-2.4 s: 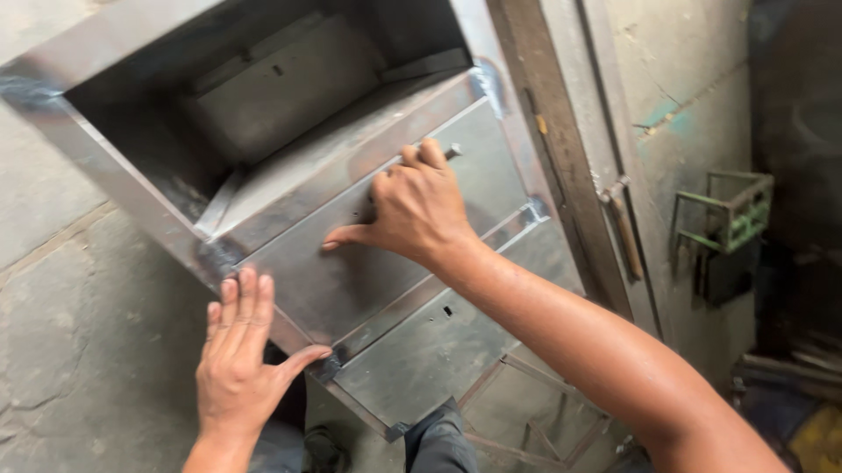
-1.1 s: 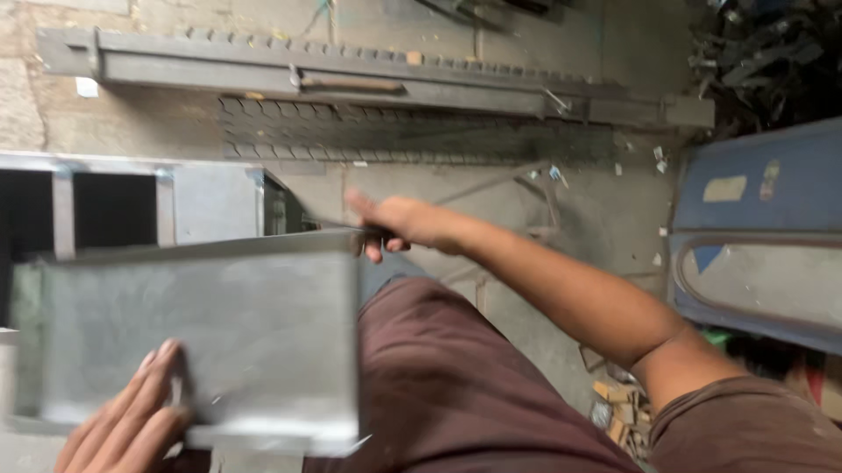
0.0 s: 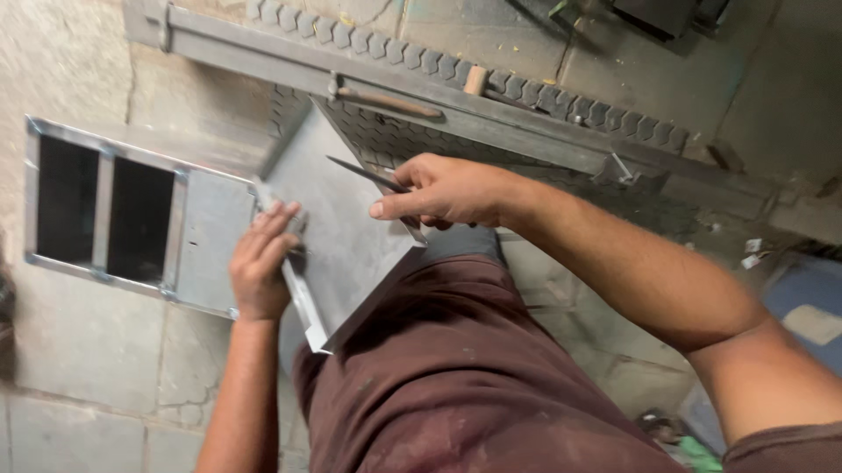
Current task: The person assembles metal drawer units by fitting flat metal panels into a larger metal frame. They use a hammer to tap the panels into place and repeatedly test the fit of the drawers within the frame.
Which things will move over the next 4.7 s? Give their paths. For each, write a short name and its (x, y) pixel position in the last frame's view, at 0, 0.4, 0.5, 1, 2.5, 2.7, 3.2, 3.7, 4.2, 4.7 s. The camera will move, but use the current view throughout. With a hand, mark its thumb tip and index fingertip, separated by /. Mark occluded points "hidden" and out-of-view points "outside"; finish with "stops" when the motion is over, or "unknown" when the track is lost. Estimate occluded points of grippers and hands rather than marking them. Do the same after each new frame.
folded sheet-metal door panel: (335, 226) (255, 119) (241, 92) outside (504, 136) (504, 122) (501, 139) (515, 142) (506, 137) (506, 137)
thin steel chisel: (371, 176) (353, 90) (354, 75) (336, 22) (542, 110) (542, 114) (541, 116) hidden hidden hidden
wide flat steel chisel: hidden hidden hidden hidden (585, 157) (585, 157) (585, 157) (585, 157) (611, 169) (603, 168)
left hand: (284, 249)/(288, 247) (215, 183)/(248, 171) (255, 147)/(254, 140) (227, 32)/(207, 30) (526, 144)/(519, 161) (523, 145)/(520, 163) (523, 154)/(511, 171) (524, 152)/(503, 176) (608, 167)/(613, 179) (603, 170)/(602, 173)
right hand: (368, 224)/(384, 231) (359, 115)/(364, 128) (356, 100)/(371, 114) (336, 33)/(372, 37) (548, 114)/(557, 104) (547, 118)/(557, 107) (545, 126)/(553, 113) (572, 100)/(572, 101) (579, 138)/(576, 135) (590, 139)/(584, 136)

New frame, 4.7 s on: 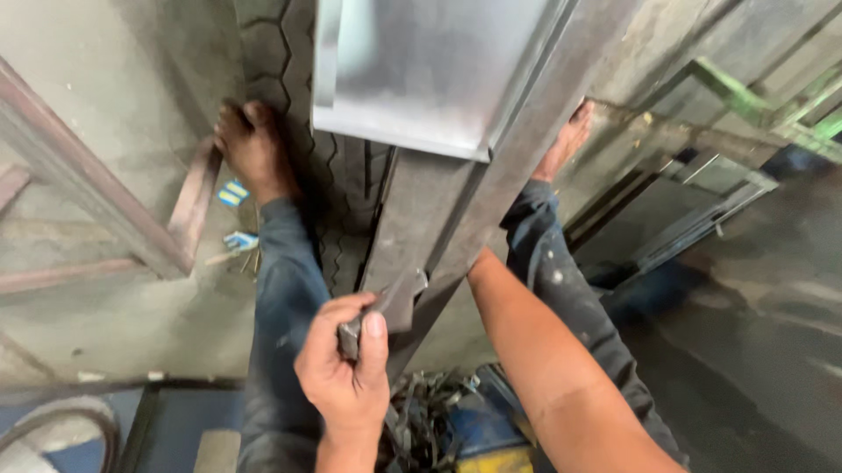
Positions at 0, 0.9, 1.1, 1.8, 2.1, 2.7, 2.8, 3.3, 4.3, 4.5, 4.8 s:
folded sheet-metal door panel: (434, 59) (434, 59) (434, 59) (434, 59) (434, 59) (434, 59) (434, 59) (434, 59) outside outside (429, 181)
wide flat steel chisel: (382, 313) (500, 127) (521, 84) (586, 59) (559, 1) outside outside hidden hidden hidden hidden
wooden-handled hammer: hidden outside (691, 298) (707, 232) outside hidden hidden hidden (538, 176) hidden hidden
left hand: (375, 305)/(363, 299) (525, 124)/(491, 110) (515, 136)/(488, 112) (575, 77)/(527, 61) (597, 0)/(561, 5) outside outside outside outside unknown
right hand: (421, 168)/(426, 154) (815, 339)/outside (773, 409)/(773, 301) (740, 368)/(721, 251) outside unknown

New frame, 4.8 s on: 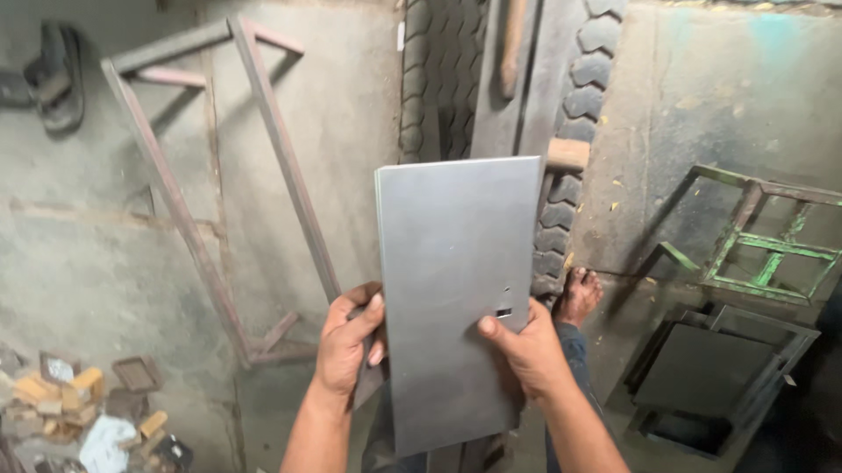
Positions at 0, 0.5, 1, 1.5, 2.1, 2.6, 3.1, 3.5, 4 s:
folded sheet-metal door panel: (454, 300) (484, 302) (475, 303) (485, 287) (503, 277) (484, 284) (432, 237) (396, 333) (414, 305)
wide flat steel chisel: (367, 361) (391, 358) (401, 356) (407, 313) (419, 310) (421, 317) (422, 374) (409, 406) (414, 378)
left hand: (379, 296)/(398, 293) (404, 301)/(418, 305) (410, 298)/(422, 297) (408, 249)/(422, 267) (414, 250)/(429, 247) (417, 252)/(431, 256) (431, 333)/(414, 298) (386, 371)/(383, 371) (400, 344)/(397, 345)
right hand: (481, 320)/(483, 299) (499, 324)/(503, 302) (502, 324)/(507, 306) (561, 260)/(535, 263) (562, 246)/(529, 240) (560, 251)/(526, 250) (482, 337)/(490, 299) (454, 351)/(464, 317) (488, 340)/(541, 307)

